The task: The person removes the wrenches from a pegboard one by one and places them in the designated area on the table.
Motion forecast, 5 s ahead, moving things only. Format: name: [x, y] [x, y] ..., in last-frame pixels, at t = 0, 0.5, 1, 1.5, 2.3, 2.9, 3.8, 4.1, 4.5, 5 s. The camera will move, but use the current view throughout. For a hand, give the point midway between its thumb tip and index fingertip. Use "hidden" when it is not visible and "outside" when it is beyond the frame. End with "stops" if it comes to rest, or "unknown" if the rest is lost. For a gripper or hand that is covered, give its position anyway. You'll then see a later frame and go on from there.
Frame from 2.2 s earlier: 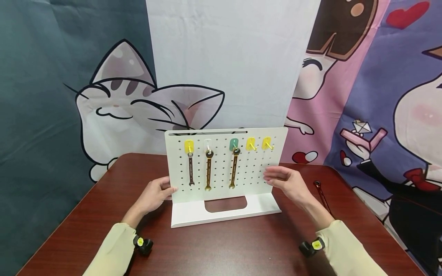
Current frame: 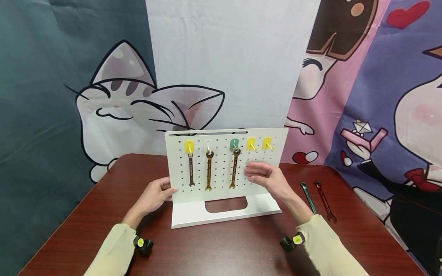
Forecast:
gold combination wrench: [235, 169] [235, 169] [235, 169] [235, 169] [235, 170] [236, 174] [237, 178] stops
right hand: [247, 172] [243, 171] [240, 171] [236, 170] [231, 170] stops

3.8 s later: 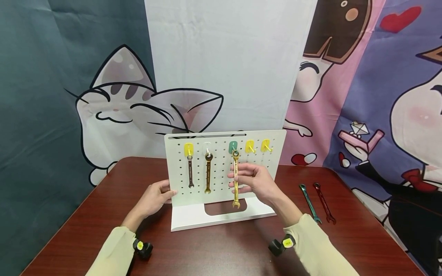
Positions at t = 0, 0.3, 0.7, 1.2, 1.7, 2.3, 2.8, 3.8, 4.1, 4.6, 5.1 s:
gold combination wrench: [236, 179] [236, 180] [236, 180] [237, 180] [237, 180] [239, 180] [241, 181] [252, 187] [254, 189] [258, 191] [261, 192]
right hand: [231, 174] [231, 174] [231, 174] [231, 173] [232, 173] [234, 173] [236, 175] [248, 181] [250, 183] [254, 184] [257, 185]

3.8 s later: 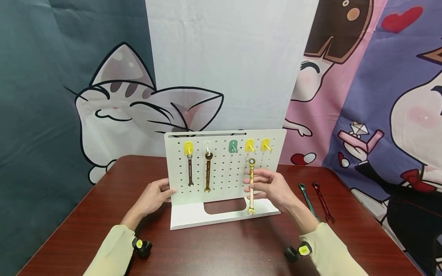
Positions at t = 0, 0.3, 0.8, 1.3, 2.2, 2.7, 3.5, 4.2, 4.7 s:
gold combination wrench: [251, 186] [254, 188] [258, 191] [261, 192] [266, 193] [268, 194] [270, 195] [275, 197] [280, 199]
right hand: [248, 180] [250, 182] [254, 183] [256, 185] [262, 187] [265, 188] [267, 187] [272, 190] [277, 193]

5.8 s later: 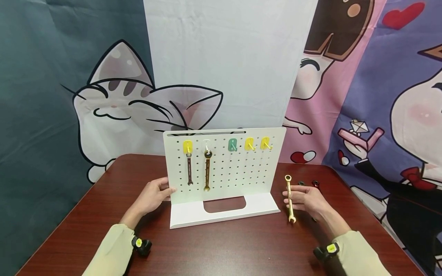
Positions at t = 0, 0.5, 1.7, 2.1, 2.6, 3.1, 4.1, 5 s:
gold combination wrench: [290, 199] [294, 199] [301, 200] stops
right hand: [287, 192] [291, 192] [300, 197] [300, 196] [301, 196] [301, 196] [308, 194] [295, 184]

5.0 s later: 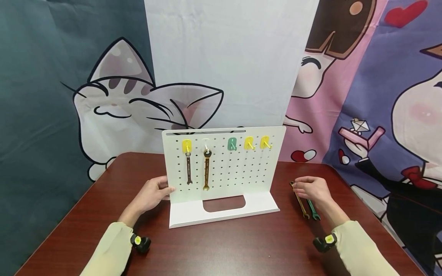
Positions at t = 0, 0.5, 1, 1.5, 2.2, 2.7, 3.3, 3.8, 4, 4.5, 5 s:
gold combination wrench: [207, 170] [207, 170] [207, 170] [207, 170] [207, 170] [207, 170] [207, 170] [206, 172] [206, 173] [206, 178] [207, 182]
right hand: [295, 183] [277, 176] [262, 174] [248, 173] [227, 172] [214, 173] [206, 173] [202, 175] stops

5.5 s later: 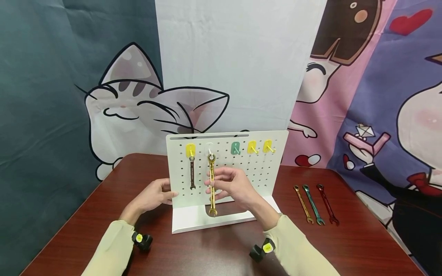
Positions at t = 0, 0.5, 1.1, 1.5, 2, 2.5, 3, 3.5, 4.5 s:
gold combination wrench: [212, 186] [213, 185] [215, 185] [222, 186] [228, 190] [235, 193] [239, 194] [244, 196] [255, 198]
right hand: [207, 181] [207, 179] [209, 179] [217, 181] [224, 185] [230, 187] [235, 189] [240, 190] [252, 192]

